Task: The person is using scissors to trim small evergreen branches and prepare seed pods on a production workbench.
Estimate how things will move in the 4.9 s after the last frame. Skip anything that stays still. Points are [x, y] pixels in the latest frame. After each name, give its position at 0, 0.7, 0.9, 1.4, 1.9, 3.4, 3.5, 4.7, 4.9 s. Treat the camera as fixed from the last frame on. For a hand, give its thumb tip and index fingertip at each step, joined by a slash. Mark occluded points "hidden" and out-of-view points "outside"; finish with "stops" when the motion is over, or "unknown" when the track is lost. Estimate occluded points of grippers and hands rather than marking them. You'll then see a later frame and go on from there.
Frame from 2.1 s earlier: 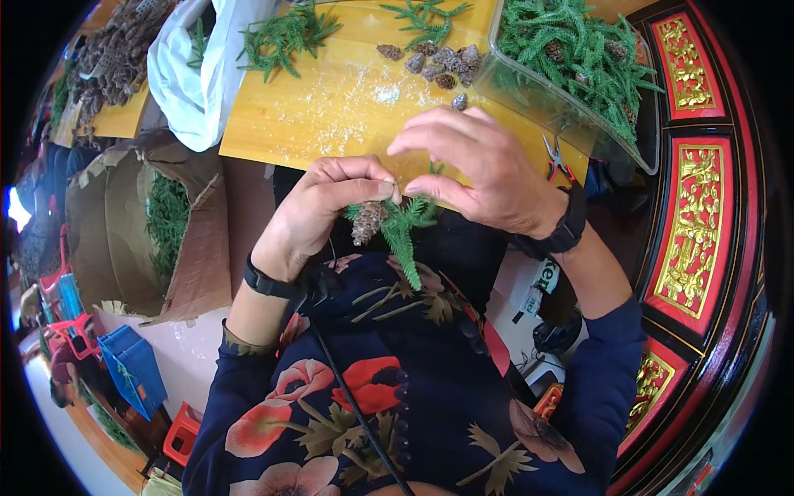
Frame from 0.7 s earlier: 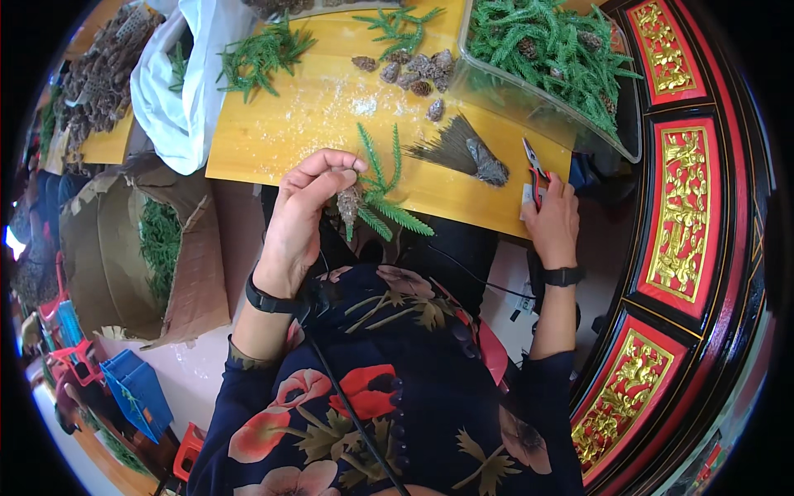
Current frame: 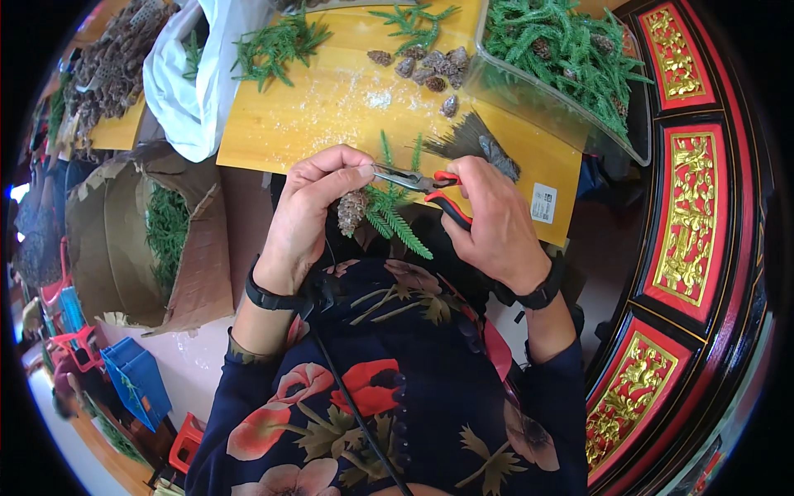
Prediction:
evergreen sprig with attached pine cone: [377, 207] [379, 227] [376, 186] [373, 188] [371, 212] [370, 175] [371, 176] [359, 164] [364, 170]
red and black needle-nose pliers: [428, 186] [421, 179] [421, 170] [415, 179] [415, 178] [405, 175] [403, 177] [406, 147] [401, 155]
left hand: [362, 172]/[370, 172] [363, 179]/[374, 180] [378, 175]/[379, 173] [364, 164]/[371, 161] [356, 175]/[371, 171] [353, 164]/[360, 147] [352, 164]/[360, 147] [343, 155]/[351, 133] [349, 160]/[357, 134]
right hand: [454, 212]/[456, 175] [446, 187]/[442, 159] [443, 193]/[445, 173] [429, 210]/[441, 192] [438, 198]/[439, 173] [420, 201]/[431, 188] [415, 203]/[427, 193] [431, 185]/[432, 160] [428, 191]/[422, 162]

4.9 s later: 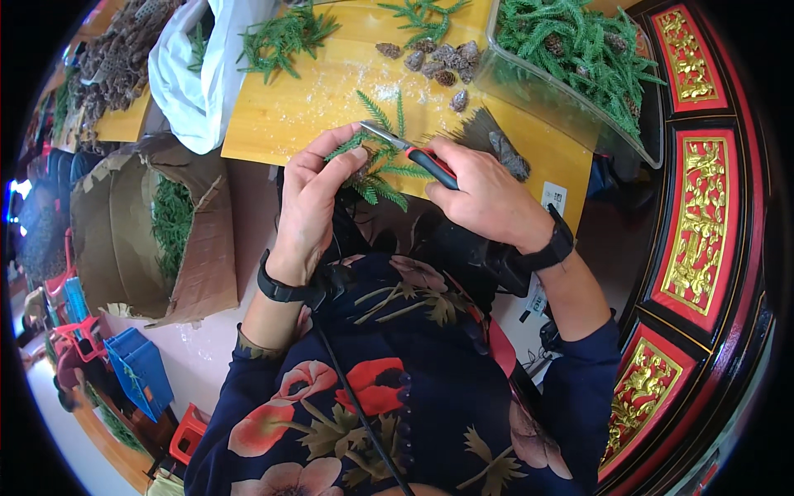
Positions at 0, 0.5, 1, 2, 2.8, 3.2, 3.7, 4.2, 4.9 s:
evergreen sprig with attached pine cone: [372, 164] [376, 177] [377, 176] [461, 46] hidden hidden hidden hidden hidden
red and black needle-nose pliers: [411, 150] [408, 158] [408, 156] [542, 85] [555, 176] [551, 163] [562, 180] stops
left hand: [357, 153]/[365, 127] [360, 160]/[372, 136] [360, 157]/[372, 134] [374, 164]/[365, 123] [467, 144]/[470, 140] [451, 143]/[453, 140] [433, 130]/[433, 126] [442, 129]/[443, 126] [428, 142]/[419, 135]
right hand: [437, 187]/[431, 157] [438, 192]/[431, 165] [438, 191]/[440, 174] [550, 128]/[556, 109] [543, 194]/[567, 182] [534, 176]/[564, 162] [530, 170]/[551, 157] [472, 157]/[466, 140] [499, 151]/[484, 143]

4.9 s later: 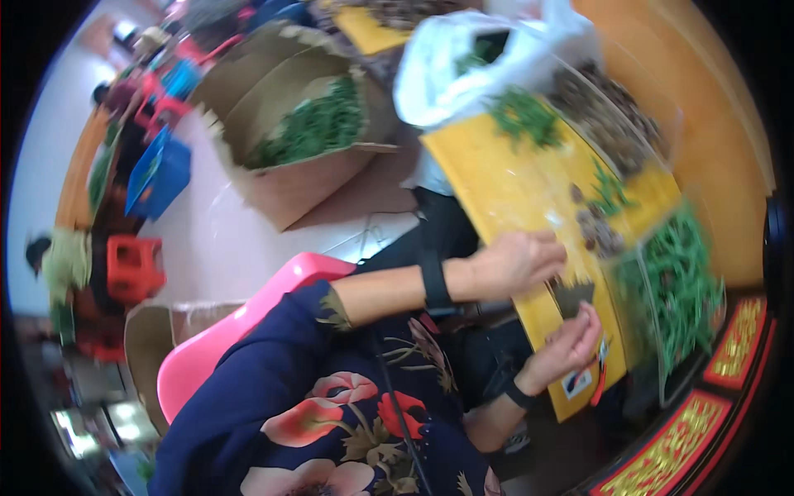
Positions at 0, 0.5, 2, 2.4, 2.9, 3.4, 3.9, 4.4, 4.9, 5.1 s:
small frosted pine cone: hidden hidden [357, 334] [360, 333] [373, 327] [376, 343] [368, 341] [367, 343] [371, 348] [364, 356]
thin dark piece of wire: hidden hidden [376, 362] [372, 349] [383, 341] [383, 354] [375, 351] [376, 357] [378, 360] [377, 365]
left hand: [557, 272]/[555, 263] [481, 281]/[491, 277] [360, 346]/[372, 317] [360, 347]/[375, 318] [372, 339]/[385, 314] [370, 345]/[393, 329] [359, 326]/[385, 324] [358, 325]/[385, 331] [362, 327]/[387, 334] [359, 334]/[382, 345]
right hand: [585, 315]/[581, 303] [540, 309]/[540, 296] [385, 378]/[386, 372] [381, 367]/[375, 366] [393, 358]/[391, 357] [390, 359]/[392, 363] [389, 359]/[389, 364] [388, 364]/[388, 365] [392, 364]/[391, 365] [392, 369]/[393, 369]

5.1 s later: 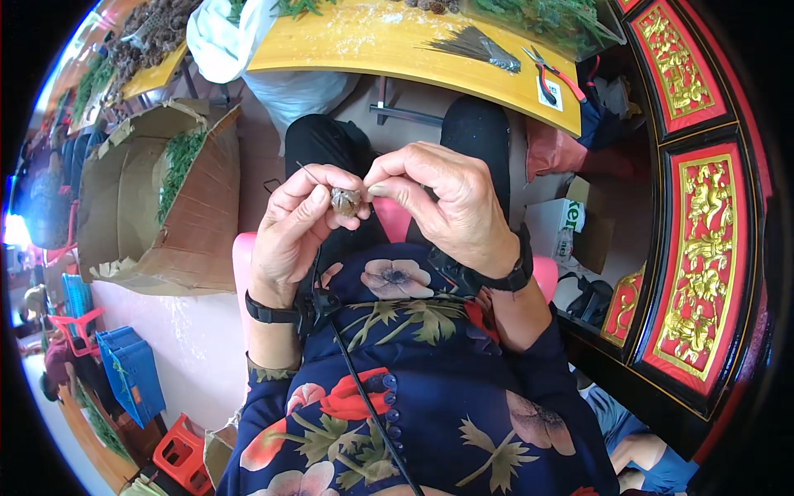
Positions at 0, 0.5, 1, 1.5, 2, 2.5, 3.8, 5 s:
small frosted pine cone: [345, 201] [342, 204] [351, 202] [359, 219] hidden hidden hidden hidden
thin dark piece of wire: [365, 193] [360, 194] [366, 191] [359, 176] [359, 164] [355, 180] hidden hidden
left hand: [317, 186]/[352, 179] [318, 183]/[346, 187] [338, 187]/[362, 186] [354, 199]/[374, 199] [352, 185]/[367, 196] [355, 191]/[367, 196] [299, 132]/[310, 142] [337, 95]/[339, 98]
right hand: [382, 183]/[380, 174] [388, 184]/[389, 177] [394, 175]/[395, 170] [388, 180]/[391, 177] [379, 175]/[376, 171] [365, 180]/[357, 179] [317, 128]/[320, 129] [354, 90]/[342, 72]

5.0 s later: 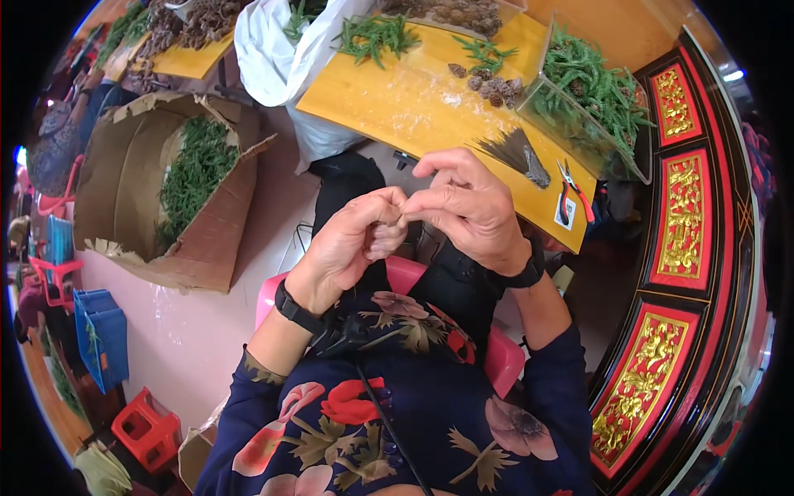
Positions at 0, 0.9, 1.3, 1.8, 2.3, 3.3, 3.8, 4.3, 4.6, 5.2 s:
small frosted pine cone: hidden [407, 210] [401, 204] [405, 200] [408, 197] [458, 239] [465, 239] [469, 238] [457, 259] [444, 310]
branched green evergreen sprig: [485, 55] [485, 55] [485, 55] [485, 55] [485, 55] [486, 57] [469, 57] [406, 79] [385, 184] [390, 254]
thin dark piece of wire: hidden [414, 206] [414, 199] hidden hidden [475, 222] hidden hidden hidden hidden
left hand: [397, 212]/[399, 217] [407, 200]/[414, 208] [411, 201]/[404, 204] [400, 203]/[405, 215] [419, 203]/[410, 194] [476, 47]/[467, 44] [464, 41]/[460, 40] [410, 56]/[409, 49] [396, 150]/[392, 134] [382, 227]/[381, 206]
right hand: [414, 216]/[412, 204] [427, 206]/[424, 194] [423, 211]/[424, 192] [426, 208]/[421, 195] [423, 201]/[427, 195] [474, 232]/[470, 231] [479, 234]/[475, 234] [489, 226]/[483, 227] [479, 243]/[475, 245] [458, 305]/[455, 302]

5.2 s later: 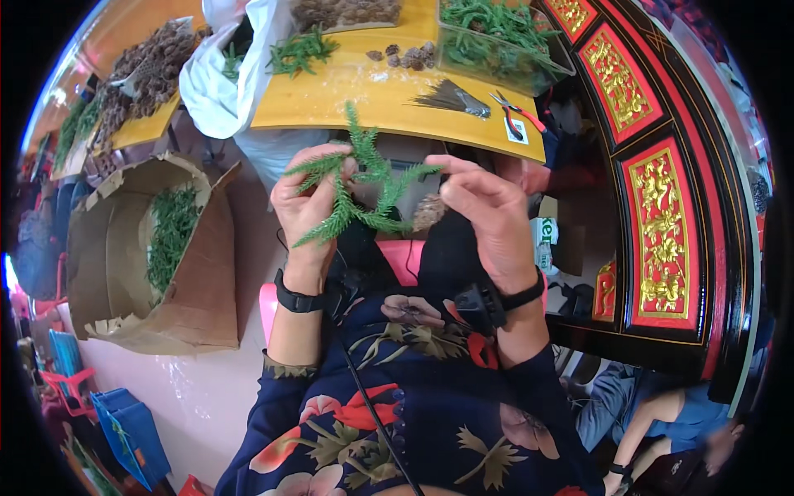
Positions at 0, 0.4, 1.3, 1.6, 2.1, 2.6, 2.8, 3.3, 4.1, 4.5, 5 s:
small frosted pine cone: [428, 212] [417, 232] [425, 214] [416, 221] [468, 195] [442, 223] [436, 230] [412, 227] [469, 201] [457, 204] [438, 221]
branched green evergreen sprig: [360, 186] [407, 192] [424, 192] [424, 197] [405, 186] [398, 178] [398, 178] [401, 180] [432, 167] [419, 164] [416, 189]
left hand: [344, 167]/[337, 150] [391, 182]/[393, 163] [394, 187]/[397, 170] [391, 182]/[397, 169] [364, 168]/[362, 168] [362, 163]/[363, 160] [365, 163]/[366, 160] [376, 168]/[377, 164] [383, 165]/[383, 153] [395, 174]/[398, 177] [373, 175]/[387, 173]
right hand: [438, 200]/[435, 200] [428, 218]/[430, 215] [440, 197]/[445, 192] [431, 203]/[426, 198] [496, 180]/[477, 172] [459, 205]/[450, 200] [450, 213]/[445, 211] [419, 219]/[424, 215] [484, 191]/[467, 182] [478, 186]/[461, 183] [448, 213]/[452, 211]

